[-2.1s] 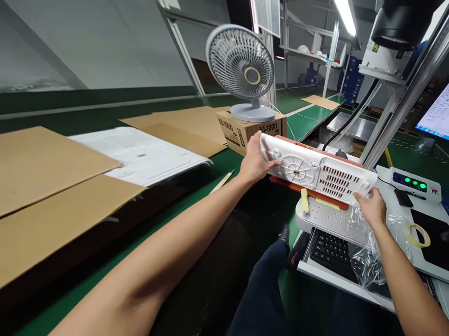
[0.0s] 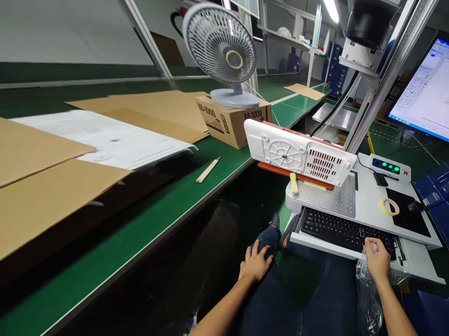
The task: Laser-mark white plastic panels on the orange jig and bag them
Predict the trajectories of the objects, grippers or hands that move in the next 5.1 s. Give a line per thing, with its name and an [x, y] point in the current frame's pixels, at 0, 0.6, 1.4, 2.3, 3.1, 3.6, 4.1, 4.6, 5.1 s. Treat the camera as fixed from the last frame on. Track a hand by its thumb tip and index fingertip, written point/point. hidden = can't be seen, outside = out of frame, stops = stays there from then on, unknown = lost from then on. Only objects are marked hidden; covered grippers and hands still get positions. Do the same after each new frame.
clear plastic bag: [373, 289] [372, 287] [374, 292] [377, 280] [364, 305] [331, 280] [346, 280] [336, 256] [335, 237]
right hand: [367, 240]/[367, 241] [365, 241]/[365, 242] [365, 239]/[367, 233] [364, 239]/[364, 239] [369, 262]/[362, 257] [358, 290]/[352, 261] [356, 283]/[353, 263] [337, 273]/[334, 254] [324, 238]/[334, 219]

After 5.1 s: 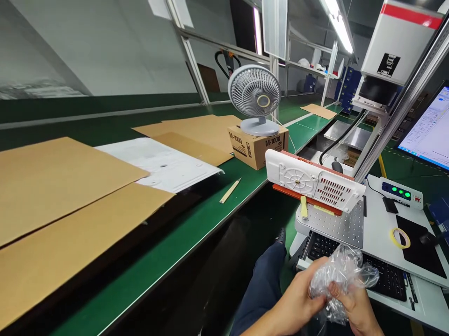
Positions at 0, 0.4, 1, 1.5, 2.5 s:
clear plastic bag: [342, 278] [344, 274] [344, 269] [355, 264] [351, 274]
left hand: [325, 298]/[331, 260] [334, 305]/[328, 260] [328, 274]/[330, 275] [331, 296]/[332, 285] [344, 300]/[341, 314]
right hand: [331, 281]/[341, 254] [346, 265]/[345, 254] [348, 264]/[341, 254] [352, 255]/[353, 245] [345, 262]/[356, 249]

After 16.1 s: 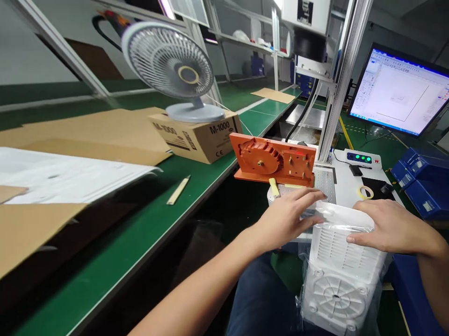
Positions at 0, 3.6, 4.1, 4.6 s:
white plastic vented panel: [342, 266] [192, 278] [217, 250] [260, 203]
clear plastic bag: [342, 266] [387, 250] [369, 238] [357, 229]
right hand: [349, 235]/[357, 225] [350, 251]/[333, 255] unknown

